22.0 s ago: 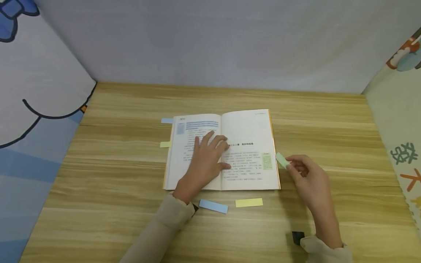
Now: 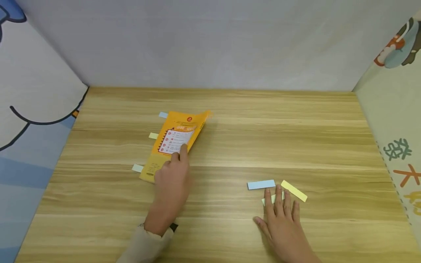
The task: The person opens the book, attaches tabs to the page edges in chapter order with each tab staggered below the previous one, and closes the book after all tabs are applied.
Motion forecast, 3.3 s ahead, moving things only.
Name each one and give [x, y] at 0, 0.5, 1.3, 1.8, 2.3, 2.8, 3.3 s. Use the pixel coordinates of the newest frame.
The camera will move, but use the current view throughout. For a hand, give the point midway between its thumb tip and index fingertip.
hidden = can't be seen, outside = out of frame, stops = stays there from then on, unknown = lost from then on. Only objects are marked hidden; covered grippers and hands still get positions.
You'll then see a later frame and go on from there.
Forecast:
orange paperback book: [174, 147] [170, 125] [189, 151] stops
green labeled sticky tab: [137, 168] [174, 174] [222, 182] stops
green sticky note pad: [272, 199] [284, 189] [301, 185] [313, 179] [309, 179] stops
blue sticky note pad: [261, 185] [259, 179] [275, 172] [292, 166] stops
yellow sticky note pad: [294, 191] [300, 186] [312, 183] [330, 184] stops
left hand: [181, 155] [146, 135] [166, 157] [185, 159] [196, 167] [181, 162] unknown
right hand: [255, 200] [257, 188] [262, 178] [278, 171] [248, 173] [194, 151] unknown

